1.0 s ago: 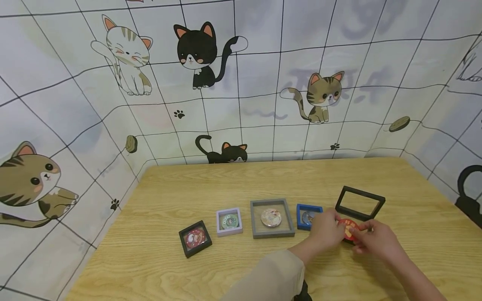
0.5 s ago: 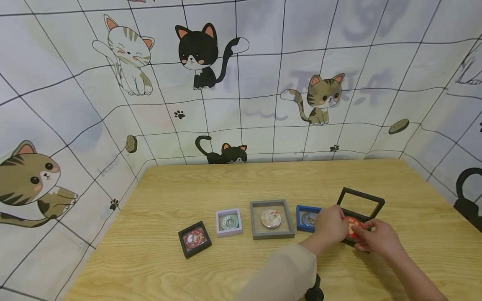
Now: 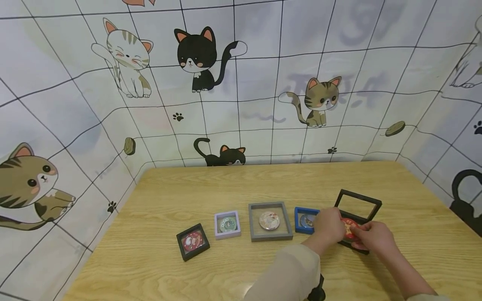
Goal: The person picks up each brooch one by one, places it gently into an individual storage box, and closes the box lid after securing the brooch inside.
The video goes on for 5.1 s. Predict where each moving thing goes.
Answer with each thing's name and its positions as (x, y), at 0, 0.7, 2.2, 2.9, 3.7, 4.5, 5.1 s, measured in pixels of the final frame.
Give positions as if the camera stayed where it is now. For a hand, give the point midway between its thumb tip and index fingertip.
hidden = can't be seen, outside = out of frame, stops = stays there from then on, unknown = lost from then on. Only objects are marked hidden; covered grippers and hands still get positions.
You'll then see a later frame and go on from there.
left hand: (344, 226) (347, 234) (340, 218) (347, 200) (348, 206) (351, 209) (348, 212)
right hand: (358, 232) (357, 235) (367, 240) (363, 247) stops

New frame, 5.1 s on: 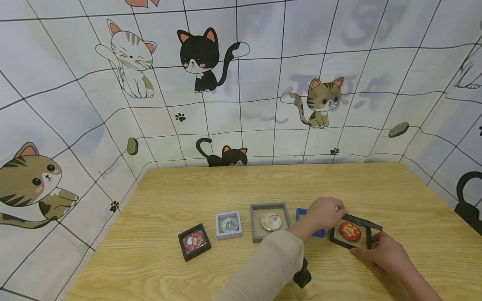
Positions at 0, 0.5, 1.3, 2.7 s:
left hand: (350, 214) (349, 218) (341, 231) (348, 238)

